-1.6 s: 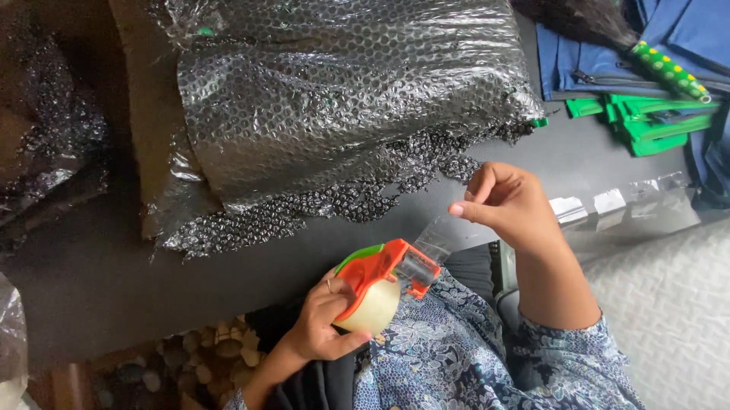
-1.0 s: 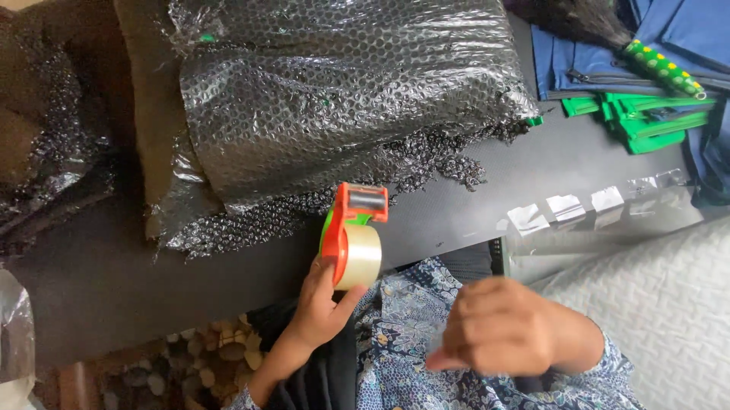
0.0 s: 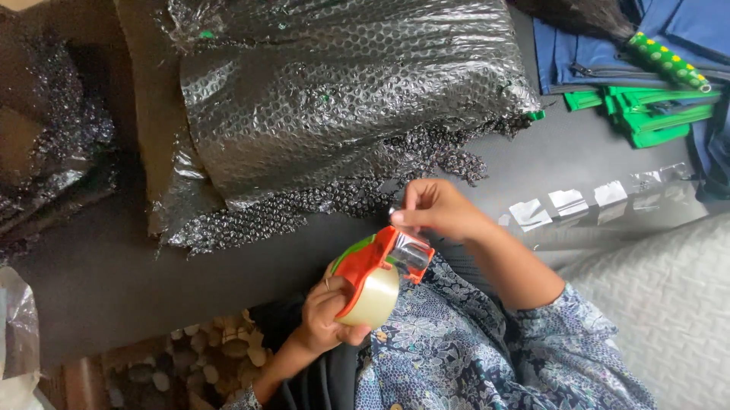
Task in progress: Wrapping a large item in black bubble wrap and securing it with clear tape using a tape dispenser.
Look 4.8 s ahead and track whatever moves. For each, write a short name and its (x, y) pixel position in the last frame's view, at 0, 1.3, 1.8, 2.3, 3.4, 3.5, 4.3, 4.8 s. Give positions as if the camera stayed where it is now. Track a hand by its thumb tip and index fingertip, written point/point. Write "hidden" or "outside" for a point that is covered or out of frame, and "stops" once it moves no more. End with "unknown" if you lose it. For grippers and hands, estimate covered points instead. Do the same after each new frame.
orange and green tape dispenser: (374, 279) (373, 307) (106, 283) (87, 276) stops
piece of clear tape: (406, 235) (428, 247) (491, 252) hidden hidden hidden hidden hidden
left hand: (367, 330)/(342, 316) (373, 360)/(362, 335) (137, 298)/(95, 300) (128, 279)/(105, 294) (334, 157)/(336, 144) (338, 158)/(336, 140) (344, 187)/(333, 147) (319, 170)/(336, 162)
right hand: (394, 220)/(412, 218) (424, 230)/(445, 234) (496, 244)/(504, 239) (493, 237)/(496, 225) (367, 160)/(363, 138) (359, 177)/(359, 135) (360, 153)/(355, 153) (383, 177)/(380, 168)

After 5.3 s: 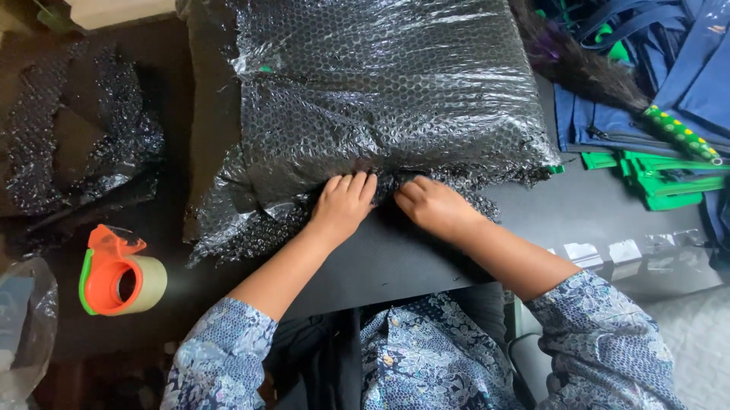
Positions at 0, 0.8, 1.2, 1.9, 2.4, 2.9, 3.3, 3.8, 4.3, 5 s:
large package in black bubble wrap: (374, 100) (374, 100) (374, 100) (374, 100) (374, 100) (369, 103) (363, 94) (359, 81) (358, 77) (361, 86)
left hand: (374, 198)/(375, 177) (355, 177)/(364, 173) (368, 190)/(373, 188) (369, 183)/(375, 185) (373, 182)/(372, 185) (367, 180)/(379, 174) (359, 181)/(355, 168) (248, 115)/(239, 99) (255, 112)/(237, 70) (239, 130)/(233, 97)
right hand: (400, 201)/(403, 199) (399, 161)/(403, 163) (424, 196)/(413, 186) (405, 190)/(399, 185) (392, 176)/(392, 177) (387, 165)/(387, 166) (376, 183)/(380, 173) (256, 84)/(265, 59) (252, 49)/(266, 68) (236, 84)/(254, 106)

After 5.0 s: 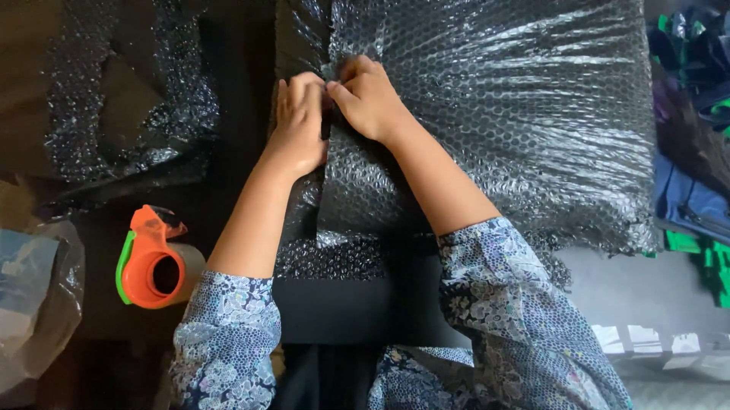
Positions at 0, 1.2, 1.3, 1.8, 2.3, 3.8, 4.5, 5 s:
large package in black bubble wrap: (470, 116) (462, 145) stops
left hand: (320, 134)/(325, 98) (315, 104)/(334, 85) (314, 106)/(318, 72) (332, 103)/(331, 74) (335, 107)/(335, 80) (359, 93)/(350, 58) (451, 259)/(453, 216) (429, 225)/(443, 215)
right hand: (330, 83)/(338, 106) (302, 132)/(330, 72) (300, 130)/(331, 73) (301, 142)/(336, 78) (299, 150)/(335, 112) (594, 295)/(581, 224) (462, 268)/(470, 225) (481, 235)/(477, 232)

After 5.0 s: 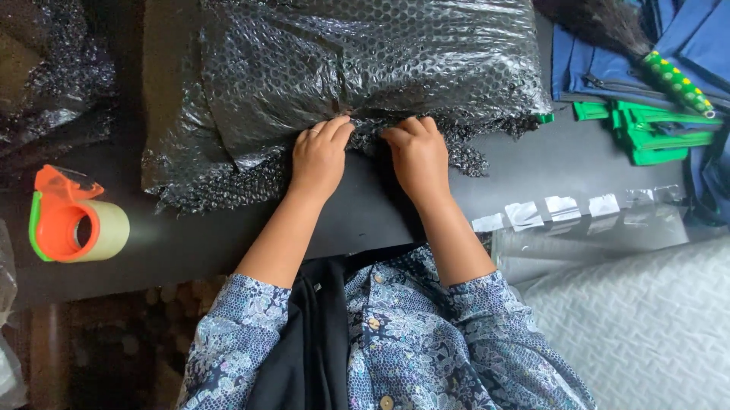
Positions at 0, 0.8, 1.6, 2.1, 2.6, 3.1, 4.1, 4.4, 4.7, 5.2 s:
large package in black bubble wrap: (348, 68) (348, 68) (353, 79) (350, 88) stops
piece of clear tape: (667, 192) (667, 192) (667, 192) (667, 192) (667, 192) (667, 192) (671, 201) (395, 189) hidden hidden
left hand: (340, 140)/(351, 126) (365, 138)/(363, 124) (364, 120)/(361, 127) (361, 123)/(367, 127) (357, 118)/(366, 112) (357, 109)/(365, 108) (351, 116)/(367, 117) (354, 118)/(362, 115) stops
right hand: (392, 140)/(386, 137) (389, 117)/(389, 121) (382, 140)/(375, 118) (395, 113)/(386, 119) (387, 111)/(386, 119) (550, 131)/(552, 123) (673, 167)/(659, 169) (397, 201)/(407, 175) (375, 150)/(380, 137) (392, 111)/(386, 115)

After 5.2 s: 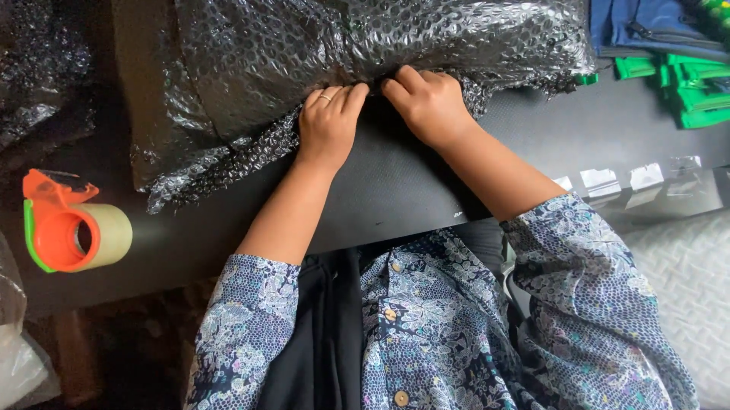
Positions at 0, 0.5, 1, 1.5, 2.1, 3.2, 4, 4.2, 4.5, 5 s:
large package in black bubble wrap: (348, 50) (348, 50) (348, 50) (348, 50) (383, 69) (378, 75) (366, 78) (370, 79) (371, 77) (379, 75)
left hand: (358, 92)/(362, 90) (361, 99)/(374, 88) (361, 101)/(365, 92) (158, 84)/(110, 61) (256, 149)/(244, 135) (333, 191)/(335, 149) (310, 151)/(316, 142) (310, 160)/(322, 146) (313, 162)/(315, 151) (336, 158)/(320, 144)
right hand: (398, 82)/(393, 88) (384, 87)/(408, 106) (380, 80)/(374, 72) (397, 89)/(387, 88) (356, 216)/(316, 179) (353, 172)/(351, 174) (368, 150)/(369, 134) (369, 135)/(362, 123) (369, 145)/(370, 143) (371, 131)/(366, 130)

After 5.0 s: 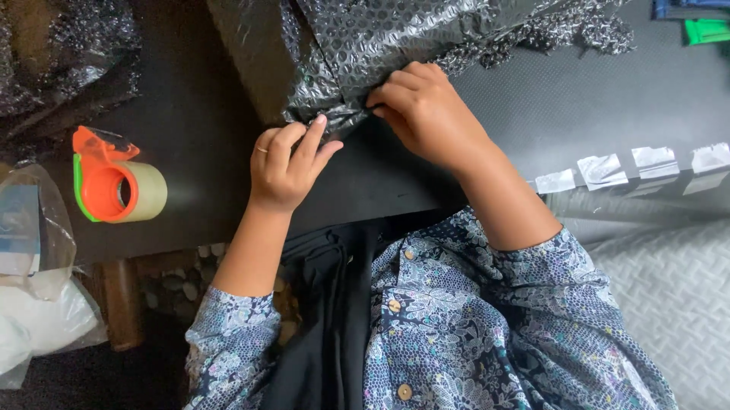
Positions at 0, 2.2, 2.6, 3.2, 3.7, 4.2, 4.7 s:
large package in black bubble wrap: (382, 41) (401, 52) (387, 51) (368, 64) (362, 61) (317, 10) (317, 10)
left hand: (340, 138)/(320, 122) (291, 145)/(261, 131) (295, 134)/(264, 122) (295, 139)/(263, 125) (297, 139)/(265, 124) (371, 154)/(327, 142) (293, 129)/(294, 91)
right hand: (378, 107)/(372, 106) (507, 205)/(539, 200) (315, 130)/(332, 139) (323, 148)/(318, 146) (322, 142)/(300, 120) (526, 79)/(539, 30) (642, 95)/(650, 78)

